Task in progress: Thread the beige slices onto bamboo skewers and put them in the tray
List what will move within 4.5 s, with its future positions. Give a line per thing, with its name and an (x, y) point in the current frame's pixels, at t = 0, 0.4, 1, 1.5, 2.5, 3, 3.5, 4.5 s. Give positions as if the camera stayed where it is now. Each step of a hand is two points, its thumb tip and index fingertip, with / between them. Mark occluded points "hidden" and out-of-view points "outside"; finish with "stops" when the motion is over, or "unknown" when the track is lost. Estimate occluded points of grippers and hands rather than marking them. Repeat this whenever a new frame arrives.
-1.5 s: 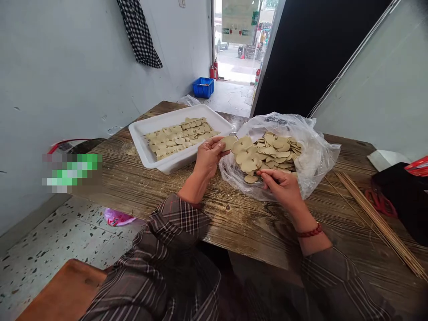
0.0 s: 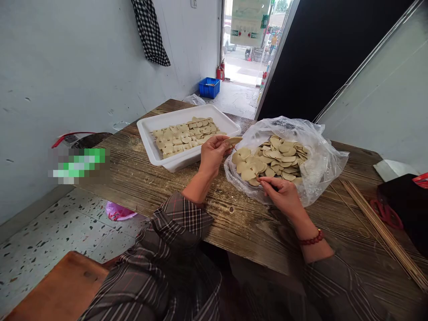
beige slice: (233, 141) (231, 142) (231, 142) (234, 143) (237, 144) (235, 145) (237, 146) (238, 149)
left hand: (232, 142)/(229, 140) (230, 142)/(227, 140) (228, 141)/(224, 141) (231, 142)/(226, 142) (235, 144)/(231, 144) (238, 146)/(234, 147) (233, 141)/(239, 142) (240, 145)/(242, 147)

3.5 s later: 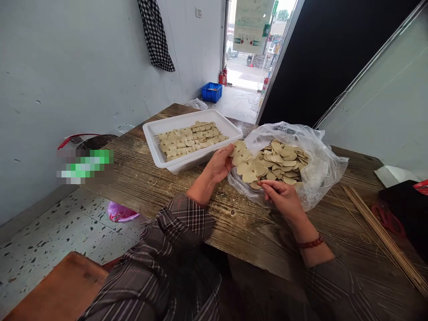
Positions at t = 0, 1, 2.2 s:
left hand: (235, 145)/(241, 146) (242, 149)/(244, 150) (247, 157)/(245, 155)

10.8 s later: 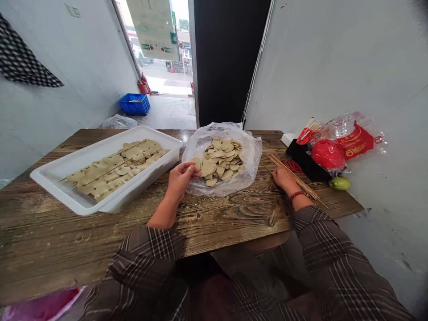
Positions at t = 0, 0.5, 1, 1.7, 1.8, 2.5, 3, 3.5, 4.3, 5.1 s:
bamboo skewer: (280, 168) (269, 156) (230, 163) (227, 180) (226, 182) (221, 184) (221, 184) (223, 183) (219, 181) (219, 181)
beige slice: (196, 164) (197, 165) (208, 169) (205, 163) (204, 164) (199, 164) (201, 165) stops
left hand: (197, 165)/(196, 164) (199, 167)/(199, 166) (207, 178)/(210, 172) (202, 161)/(200, 162) (201, 161)/(200, 162) (198, 164)/(193, 165) (201, 164)/(196, 166) stops
right hand: (273, 172)/(274, 175) (265, 151)/(264, 150) (228, 164)/(228, 165) (223, 178)/(216, 175) (223, 180)/(215, 176) (219, 184)/(212, 182) stops

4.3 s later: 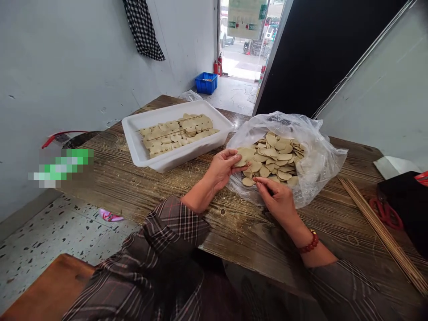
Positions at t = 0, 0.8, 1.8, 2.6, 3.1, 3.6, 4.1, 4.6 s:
beige slice: (245, 156) (245, 157) (250, 160) (250, 160) (248, 160) (249, 162) (249, 162) (255, 166)
left hand: (245, 156)/(239, 156) (246, 157)/(240, 156) (251, 160)/(243, 159) (250, 160)/(244, 159) (247, 159)/(243, 159) (251, 160)/(245, 160) (251, 162)/(246, 163) (258, 168)/(254, 170)

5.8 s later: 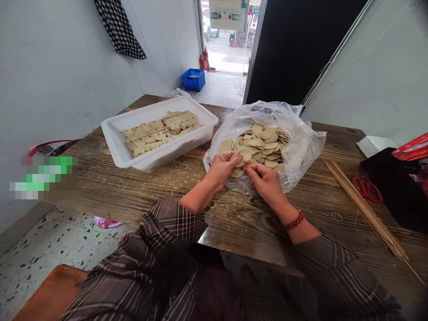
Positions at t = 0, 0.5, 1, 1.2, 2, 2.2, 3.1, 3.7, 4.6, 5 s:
bamboo skewer: (245, 163) (261, 157) (257, 157) (256, 159) (243, 169) stops
beige slice: (243, 155) (257, 152) (253, 153) (252, 155) (240, 164) (238, 167) (239, 165) stops
left hand: (248, 157)/(246, 160) (233, 152)/(233, 147) (236, 159)/(239, 160) (236, 160)/(239, 161) (220, 142)/(219, 141) (217, 142)/(214, 140) (222, 144)/(218, 144) (221, 143)/(216, 144) (224, 145)/(220, 146) (224, 147)/(221, 146)
right hand: (247, 169)/(244, 173) (262, 159)/(258, 163) (258, 161)/(255, 165) (258, 163)/(254, 167) (245, 173)/(243, 177) stops

